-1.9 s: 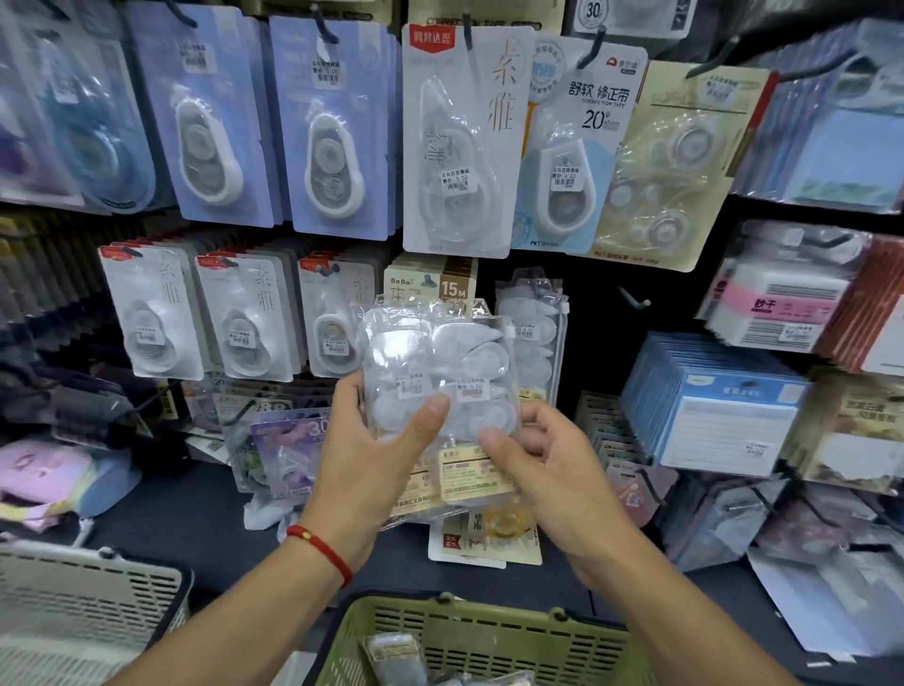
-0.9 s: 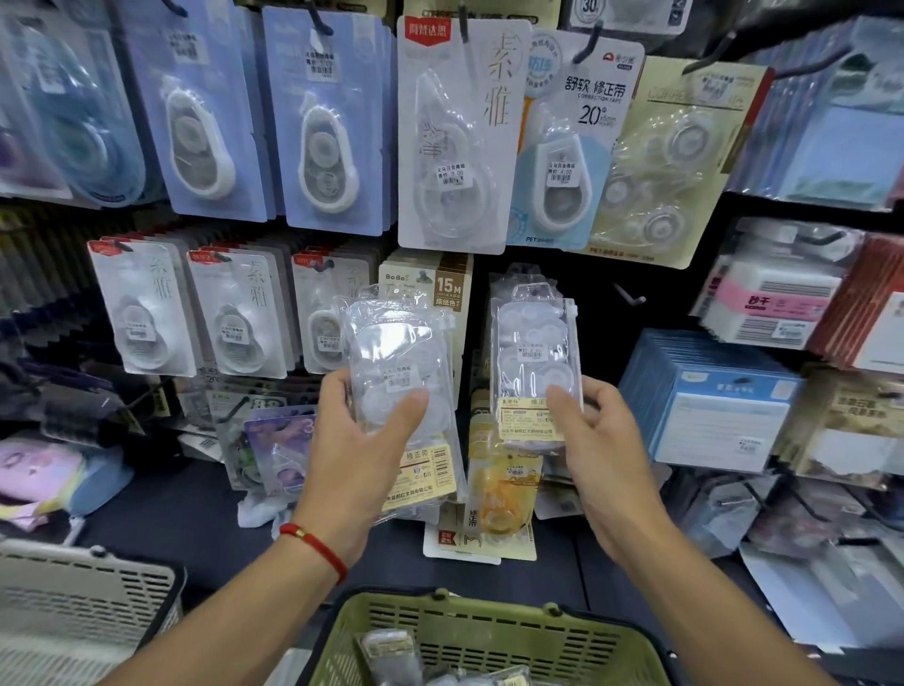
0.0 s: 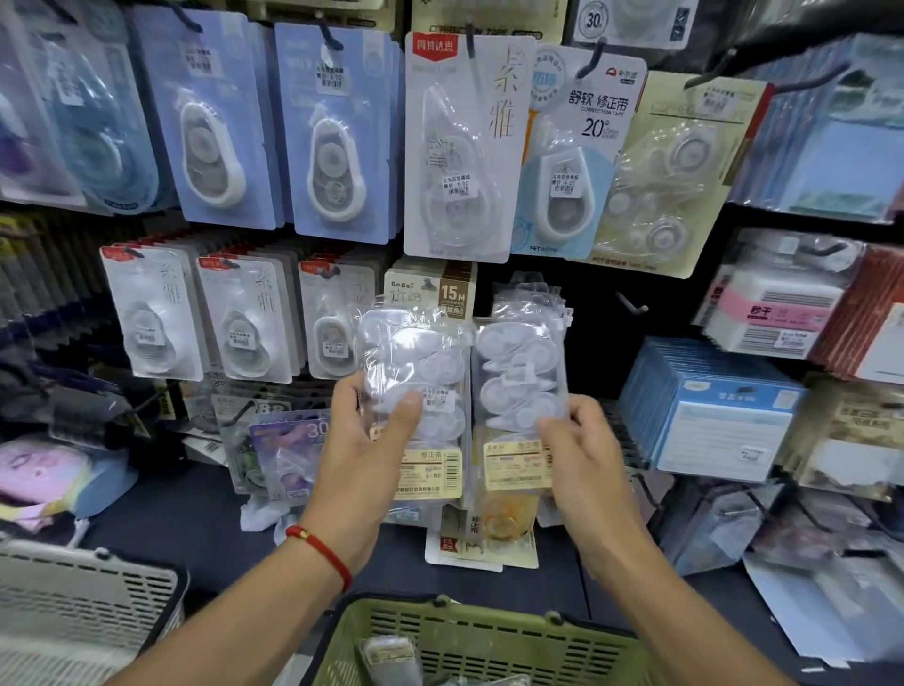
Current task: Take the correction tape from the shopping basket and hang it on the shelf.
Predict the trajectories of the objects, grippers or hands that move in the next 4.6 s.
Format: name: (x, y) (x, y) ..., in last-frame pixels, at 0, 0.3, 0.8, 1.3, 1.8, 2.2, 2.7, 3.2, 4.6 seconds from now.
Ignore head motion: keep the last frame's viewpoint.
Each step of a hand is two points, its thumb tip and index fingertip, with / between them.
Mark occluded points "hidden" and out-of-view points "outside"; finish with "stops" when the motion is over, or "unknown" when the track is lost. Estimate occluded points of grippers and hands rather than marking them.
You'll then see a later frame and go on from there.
clear correction tape pack: (518, 396) (536, 378) (522, 351) (520, 314) (509, 295) (509, 295) hidden hidden hidden
clear correction tape pack: (418, 403) (419, 402) (415, 403) (413, 406) (441, 419) (513, 412) (538, 377) (530, 335) hidden
clear correction tape pack: hidden hidden hidden hidden hidden (421, 390) (413, 386) (427, 389) (534, 380)
left hand: (422, 394)/(399, 376) (422, 389)/(399, 375) (418, 386)/(392, 373) (410, 396)/(390, 375) (441, 405)/(407, 381) (440, 403)/(410, 386) (426, 409)/(404, 387) (425, 422)/(422, 387) (483, 447)/(483, 401)
right hand: (540, 412)/(533, 415) (557, 389)/(549, 387) (544, 433)/(571, 387) (515, 383)/(516, 328) (520, 394)/(502, 410) (538, 417)/(534, 450) (567, 378)/(546, 394) (526, 442)/(536, 415) (551, 410)/(533, 418)

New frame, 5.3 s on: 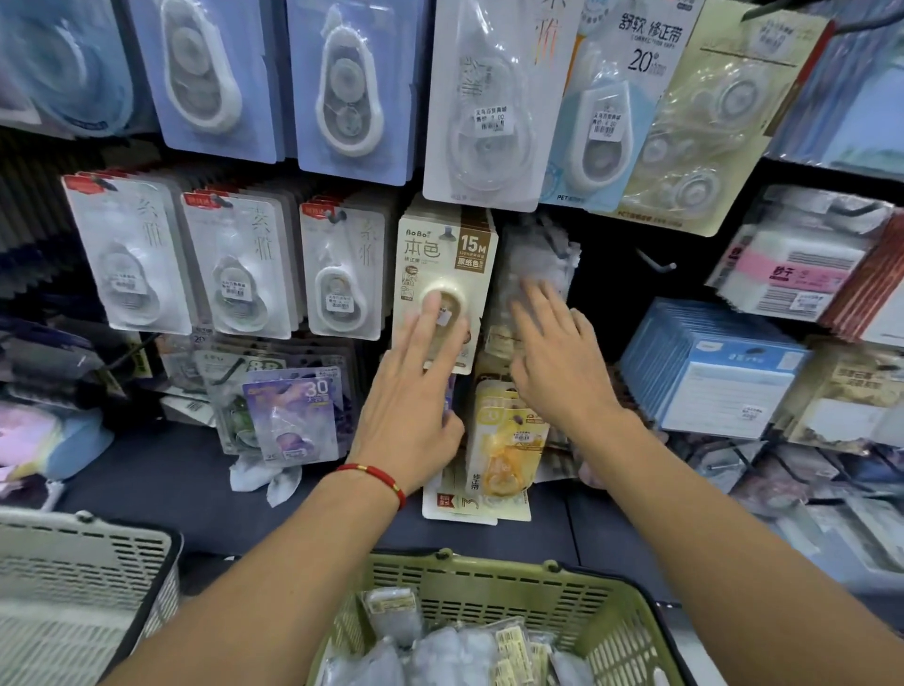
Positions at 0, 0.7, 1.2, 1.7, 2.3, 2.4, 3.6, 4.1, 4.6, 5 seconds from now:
clear correction tape pack: (531, 283) (512, 281) (512, 281) (512, 281) (512, 281) (512, 281) (512, 281) (512, 281) hidden hidden
clear correction tape pack: hidden hidden hidden hidden hidden hidden (517, 601) (584, 569) (663, 324) (625, 316)
clear correction tape pack: hidden hidden hidden hidden hidden hidden (450, 617) (470, 553) (461, 405) (464, 395)
left hand: (446, 409)/(463, 309) (429, 491)/(463, 459) outside (415, 669)/(383, 596) (397, 666)/(385, 627) (396, 661)/(381, 625) (422, 575)/(428, 576) (520, 508)/(434, 431) (478, 355)/(383, 267) (468, 352)/(387, 267)
right hand: (519, 351)/(517, 295) (560, 401)/(545, 391) outside/(445, 677) (474, 596)/(466, 604) outside outside (497, 599)/(479, 591) (521, 528)/(532, 500) (595, 343)/(579, 333) (589, 338)/(576, 339)

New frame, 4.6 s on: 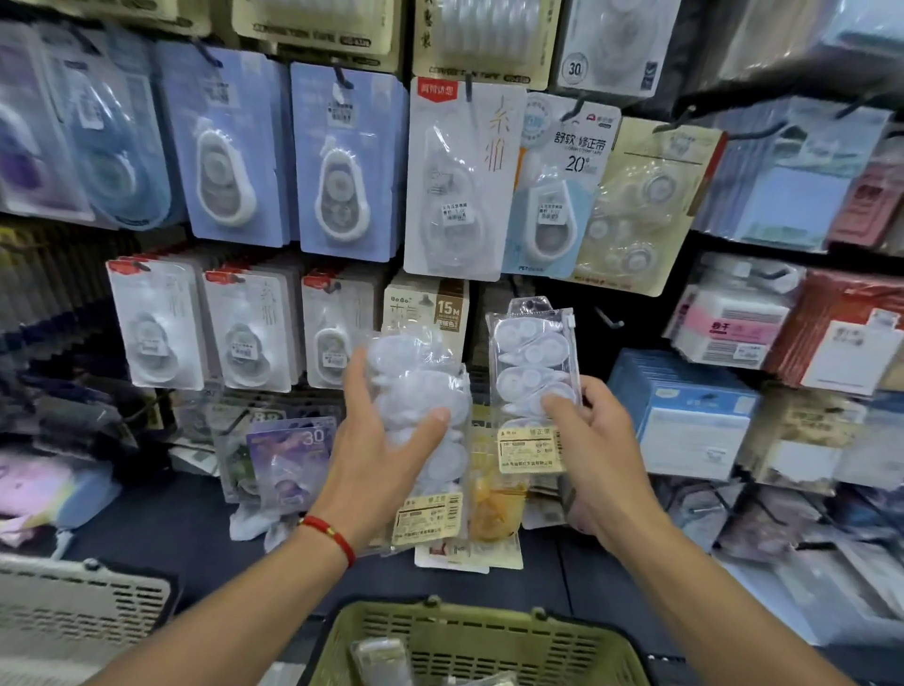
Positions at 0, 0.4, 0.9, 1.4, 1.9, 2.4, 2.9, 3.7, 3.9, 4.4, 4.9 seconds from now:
clear correction tape pack: (534, 388) (533, 378) (514, 338) (514, 338) hidden hidden hidden hidden hidden hidden hidden
clear correction tape pack: (428, 450) (432, 441) (461, 445) (491, 449) (542, 386) (529, 382) (510, 339) hidden hidden hidden hidden
clear correction tape pack: hidden hidden hidden hidden (435, 458) (436, 458) (452, 470) (529, 392) (527, 390) (515, 343) hidden
clear correction tape pack: hidden hidden hidden hidden hidden hidden hidden (424, 417) (422, 415) (459, 425) (514, 390)
right hand: (546, 394)/(536, 385) (548, 389)/(537, 389) (530, 423)/(552, 398) (494, 467)/(496, 450) (560, 387)/(554, 395) (555, 401)/(548, 393) (459, 474)/(477, 463) (554, 389)/(548, 397) (554, 383)/(545, 387) (483, 448)/(480, 438) (533, 412)/(532, 408)

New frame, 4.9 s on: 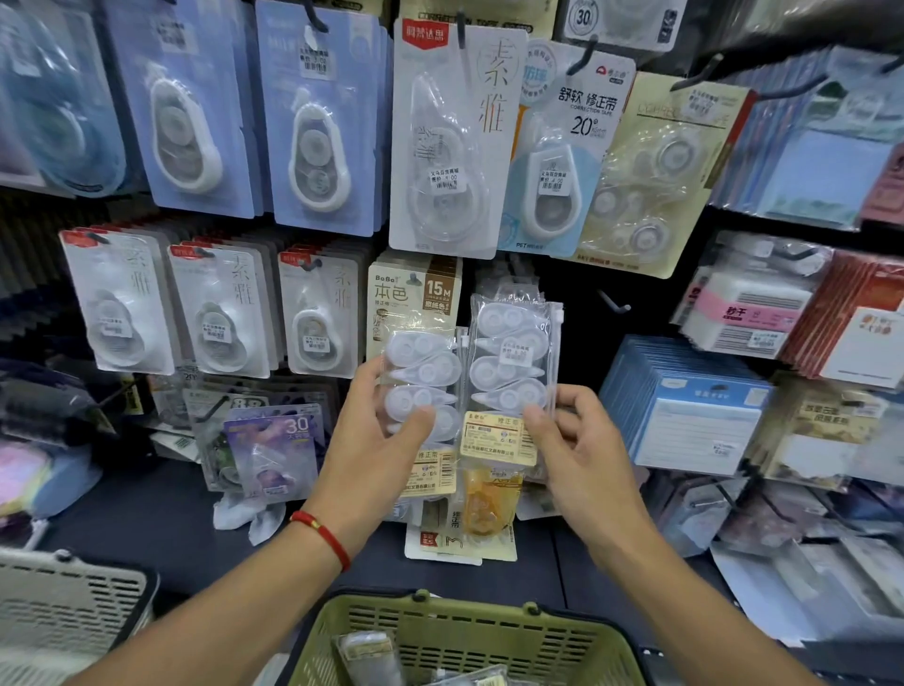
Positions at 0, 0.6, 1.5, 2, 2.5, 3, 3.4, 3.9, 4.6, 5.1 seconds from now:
clear correction tape pack: (421, 407) (416, 404) (513, 385) (513, 377) (506, 329) (500, 310) (498, 338) stops
left hand: (426, 410)/(410, 355) (414, 403)/(402, 352) (470, 451)/(469, 380) (470, 443)/(468, 379) (415, 437)/(426, 348) (410, 440)/(428, 357) (382, 638)/(418, 602) outside outside/(404, 656) outside/(398, 683)
right hand: (529, 404)/(528, 399) (551, 392)/(546, 393) (533, 405)/(527, 402) (544, 403)/(535, 385) (486, 404)/(488, 342) (502, 388)/(484, 332) (496, 551)/(483, 551) outside (446, 612)/(423, 628) outside

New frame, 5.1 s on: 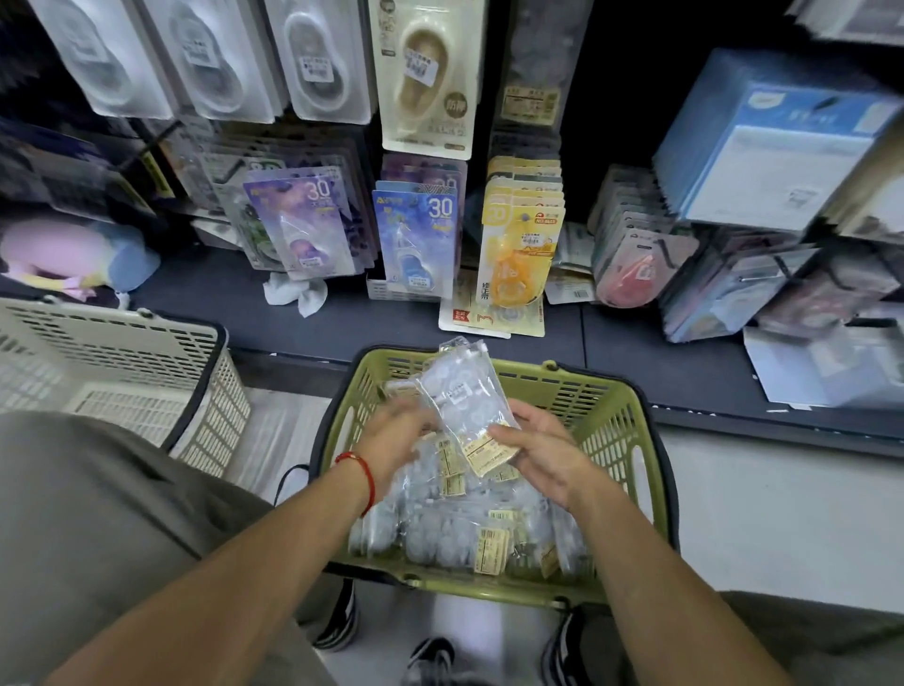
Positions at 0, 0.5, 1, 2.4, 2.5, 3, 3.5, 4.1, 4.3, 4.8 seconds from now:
clear correction tape pack: hidden hidden hidden (446, 101) (437, 103) (408, 97) (459, 128) (569, 71) (563, 73) (555, 15)
clear correction tape pack: hidden hidden hidden hidden hidden hidden hidden (424, 115) (424, 115) (460, 132)
left hand: (443, 423)/(432, 405) (396, 430)/(391, 413) (384, 413)/(374, 399) (464, 95)/(400, 48) (456, 94)/(397, 59) (423, 72)/(377, 47) (470, 116)/(420, 109) (427, 91)/(402, 96) (426, 92)/(402, 99) (464, 137)/(430, 121)
right hand: (486, 434)/(478, 410) (482, 544)/(476, 489) (488, 527)/(479, 489) (610, 47)/(590, 68) (609, 37)/(587, 62) (585, 100)/(603, 87) (475, 159)/(481, 148) (589, 92)/(584, 89) (592, 86)/(585, 81) (462, 151)/(475, 168)

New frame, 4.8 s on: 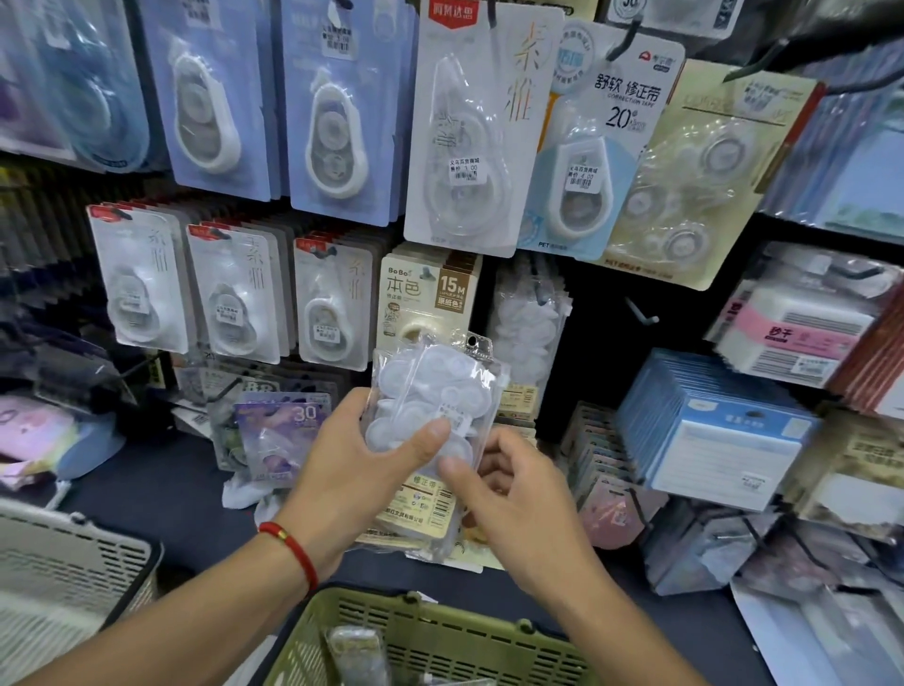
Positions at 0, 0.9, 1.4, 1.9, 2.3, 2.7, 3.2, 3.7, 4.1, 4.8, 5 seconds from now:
clear correction tape pack: (441, 441) (536, 388) (526, 341) (526, 341) hidden hidden hidden hidden hidden hidden hidden
clear correction tape pack: hidden (402, 431) (406, 432) (468, 446) (532, 388) (522, 388) (535, 339) hidden hidden hidden hidden
clear correction tape pack: hidden hidden hidden (413, 408) (421, 423) (410, 415) (476, 409) (520, 384) (518, 350) stops
left hand: (445, 433)/(417, 402) (393, 383)/(399, 380) (402, 392)/(401, 386) (430, 406)/(413, 401) (416, 434)/(411, 402) (405, 427)/(404, 394) (450, 448)/(447, 390) (468, 452)/(469, 397) (423, 427)/(441, 364) (419, 535)/(446, 501) outside/(412, 681)
right hand: (441, 450)/(453, 457) (554, 394)/(544, 398) (514, 443)/(532, 429) (488, 430)/(478, 427) (560, 374)/(546, 377) (557, 378)/(553, 376) (490, 427)/(481, 422) (545, 389)/(523, 402) (520, 431)/(522, 380) (545, 496)/(533, 482) (553, 652)/(549, 662)

